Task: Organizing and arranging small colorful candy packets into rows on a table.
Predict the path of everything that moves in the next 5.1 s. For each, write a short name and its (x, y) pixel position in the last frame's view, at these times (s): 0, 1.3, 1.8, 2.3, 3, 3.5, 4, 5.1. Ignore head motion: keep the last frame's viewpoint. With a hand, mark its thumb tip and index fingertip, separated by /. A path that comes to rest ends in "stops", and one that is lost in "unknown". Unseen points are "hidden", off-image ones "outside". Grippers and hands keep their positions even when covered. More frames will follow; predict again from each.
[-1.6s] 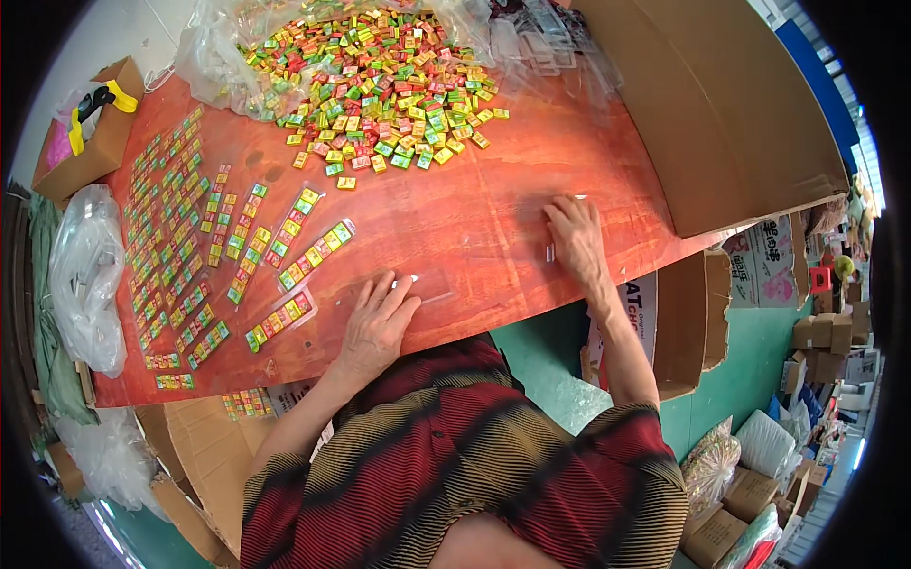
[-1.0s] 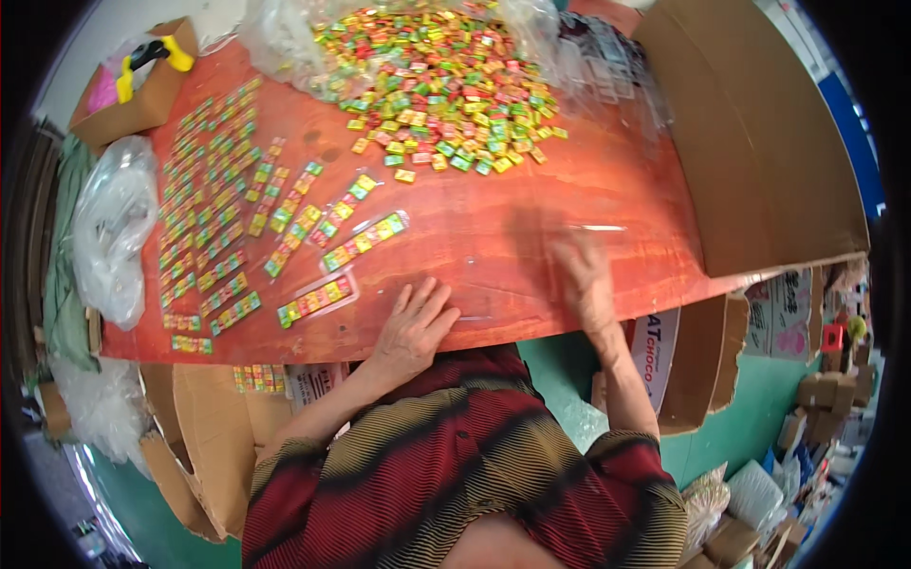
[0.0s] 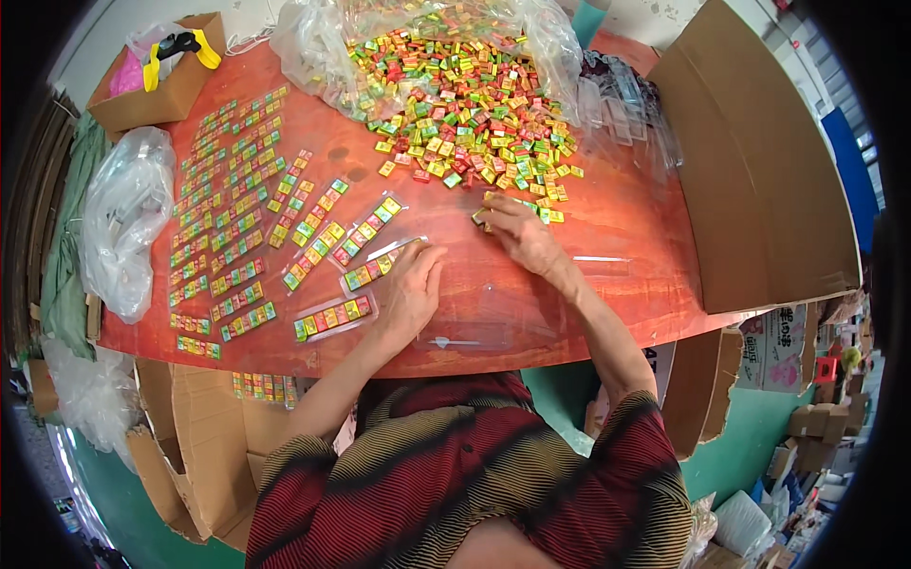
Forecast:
left hand: (442, 267)/(444, 254) (489, 257)/(469, 244) (586, 403)/(593, 387) (647, 529)/(664, 533) (487, 294)/(482, 278) (486, 259)/(481, 238) (499, 259)/(497, 237) (491, 264)/(489, 232)
right hand: (495, 229)/(485, 216) (483, 207)/(483, 195) (469, 196)/(462, 188) (327, 361)/(321, 355) (526, 222)/(525, 213) (502, 239)/(504, 228) (521, 244)/(520, 238) (537, 238)/(540, 228)

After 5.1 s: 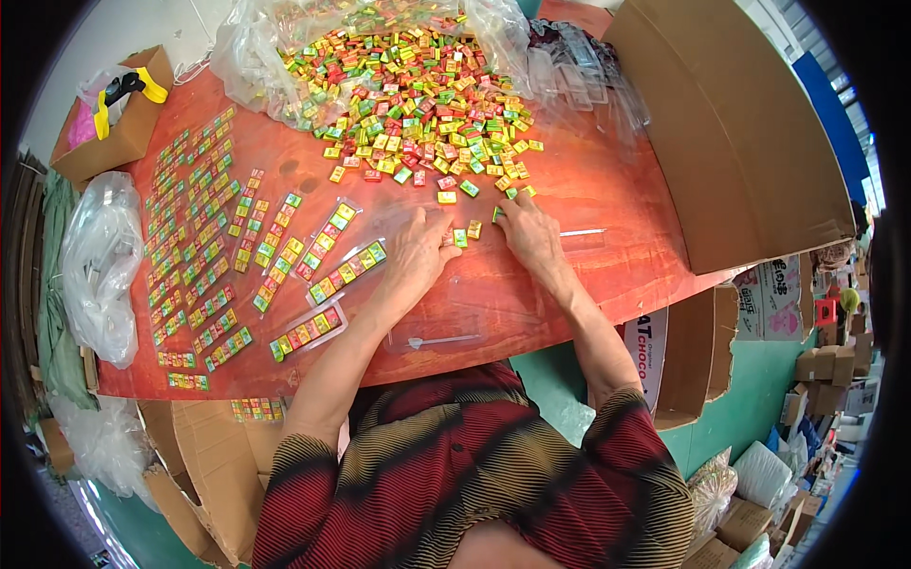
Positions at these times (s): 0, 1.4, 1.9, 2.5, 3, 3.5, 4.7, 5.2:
row of colorful candy packets: (455, 238) (469, 229) (468, 226) (433, 327) (427, 330) (429, 335) (422, 338) (422, 338)
left hand: (458, 253)/(452, 221) (451, 247)/(454, 212) (460, 239)/(460, 219) (421, 357)/(413, 321) (449, 370)/(440, 321) (449, 370)/(433, 323) (428, 217)/(427, 198) (436, 209)/(436, 199)
right hand: (503, 220)/(505, 209) (497, 240)/(491, 208) (487, 236)/(482, 215) (465, 356)/(461, 319) (458, 380)/(459, 329) (502, 301)/(496, 281) (473, 199)/(471, 185) (458, 206)/(448, 185)

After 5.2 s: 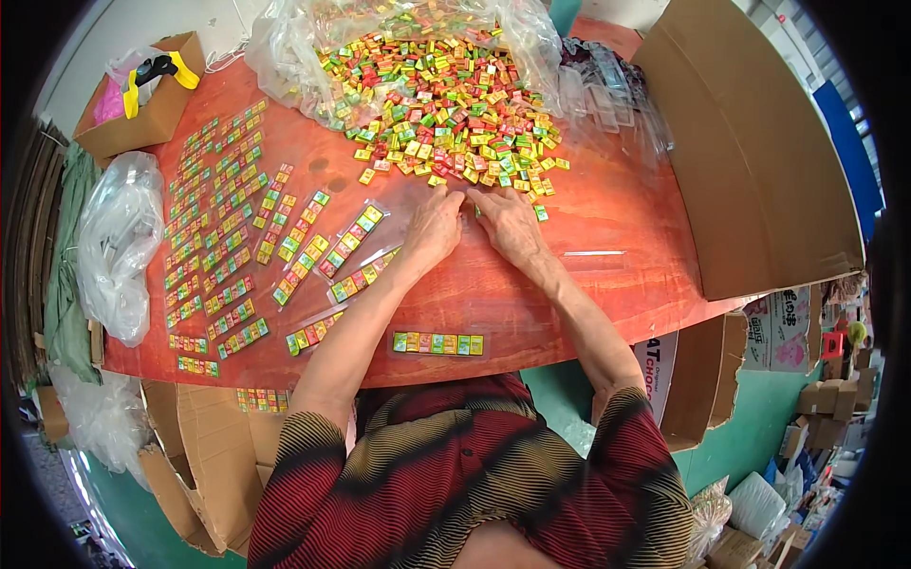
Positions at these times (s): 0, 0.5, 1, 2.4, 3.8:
left hand: (461, 218)/(462, 209) (450, 185)/(440, 180) (445, 227)/(446, 202) (474, 231)/(478, 204) (479, 250)/(483, 230)
right hand: (483, 217)/(475, 195) (500, 208)/(496, 196) (503, 222)/(500, 200) (509, 224)/(501, 208) (520, 230)/(512, 213)

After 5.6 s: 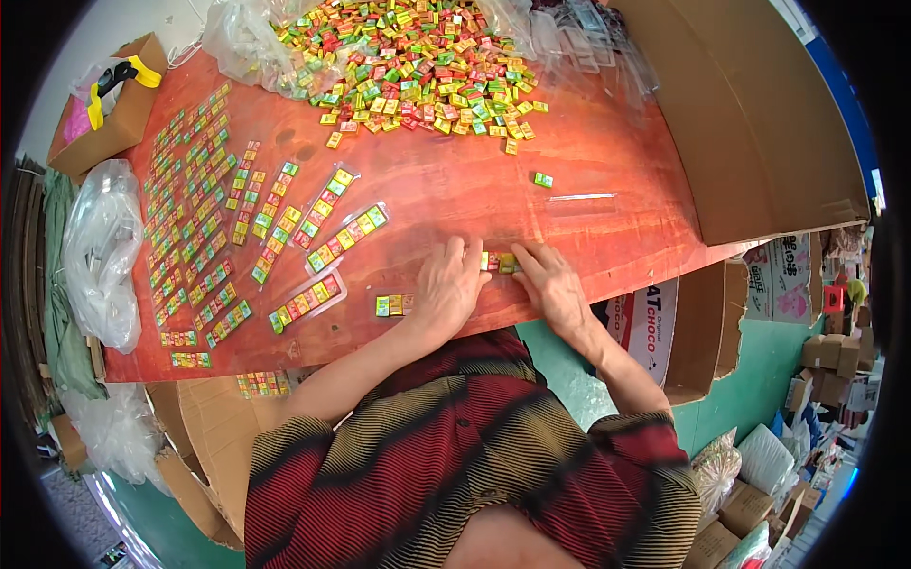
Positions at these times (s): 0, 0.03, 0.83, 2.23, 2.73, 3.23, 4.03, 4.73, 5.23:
clear plastic tray: (491, 267) (491, 267) hidden (488, 280) (510, 280) (501, 276) (490, 268) stops
clear plastic tray: (582, 205) (582, 205) (582, 205) (582, 205) (582, 205) (582, 205) (586, 201) (469, 214) (469, 214)
row of colorful candy packets: (492, 262) (493, 264) hidden (488, 277) (513, 279) (504, 277) (491, 267) stops
left hand: (486, 279)/(480, 243) (485, 280)/(478, 244) (463, 287)/(459, 228) (468, 292)/(472, 263) (497, 318)/(506, 269) (497, 324)/(492, 261) (477, 290)/(468, 240) (431, 159)/(417, 126) (457, 168)/(457, 141)
right hand: (520, 277)/(518, 248) (521, 282)/(519, 251) (482, 282)/(473, 259) (530, 272)/(529, 246) (552, 298)/(554, 273) (543, 302)/(547, 270) (566, 232)/(560, 204) (523, 175)/(538, 146) (493, 160)/(489, 134)

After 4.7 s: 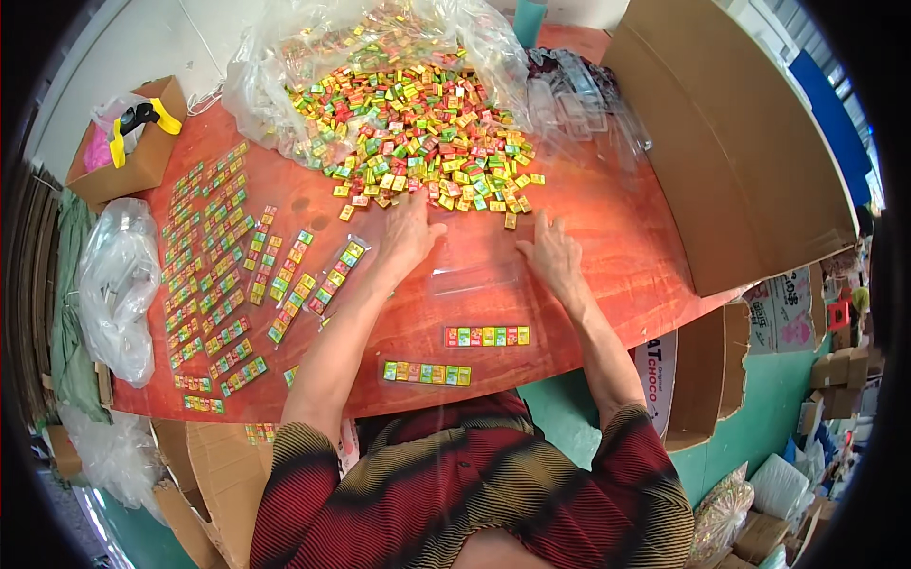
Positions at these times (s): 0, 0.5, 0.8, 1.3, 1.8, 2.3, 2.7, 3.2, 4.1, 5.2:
left hand: (436, 228)/(423, 196) (460, 236)/(460, 211) (448, 245)/(445, 217) (410, 214)/(412, 190) (422, 223)/(427, 207) (443, 220)/(431, 210) (435, 238)/(436, 217) (442, 223)/(429, 221) (437, 231)/(426, 217) (450, 275)/(450, 237)
right hand: (522, 241)/(536, 213) (493, 229)/(490, 204) (501, 269)/(499, 254) (438, 207)/(427, 190) (504, 219)/(498, 204) (461, 245)/(463, 234) (480, 253)/(476, 228) (447, 254)/(450, 236) (445, 262)/(446, 241) (496, 242)/(495, 223)

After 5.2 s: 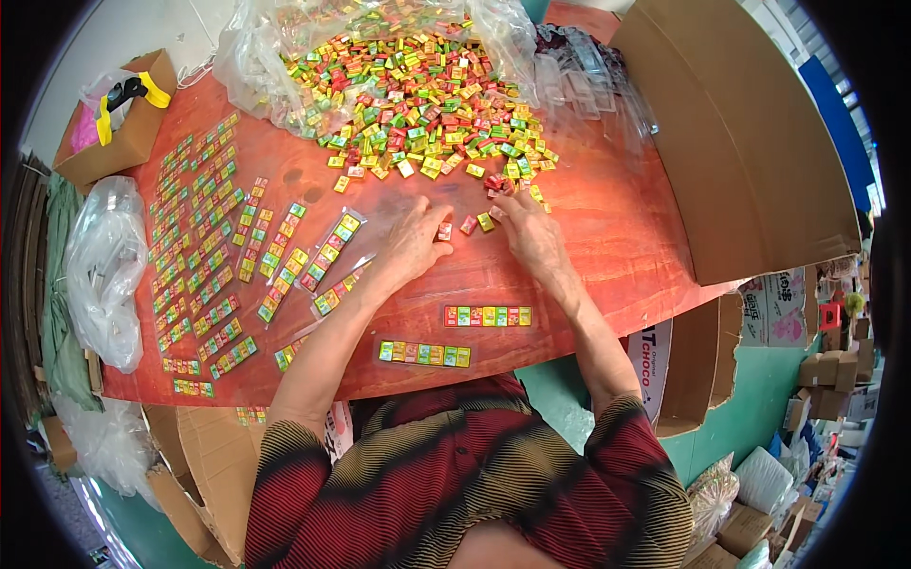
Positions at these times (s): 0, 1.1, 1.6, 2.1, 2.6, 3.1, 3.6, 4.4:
clear plastic tray: (470, 266) hidden hidden hidden hidden hidden hidden (451, 276)
row of colorful candy packets: (443, 232) (487, 230) (485, 229) (479, 232) (475, 232) (476, 233) (470, 230) (451, 281)
left hand: (450, 252)/(450, 213) (480, 245)/(481, 220) (480, 244)/(482, 221) (464, 247)/(465, 224) (462, 245)/(463, 223) (463, 244)/(467, 221) (459, 243)/(463, 223) (438, 305)/(425, 268)
right hand: (498, 220)/(498, 200) (511, 239)/(512, 227) (519, 236)/(528, 223) (501, 244)/(500, 235) (516, 236)/(519, 230) (496, 250)/(497, 217) (488, 242)/(486, 225) (494, 294)/(479, 270)

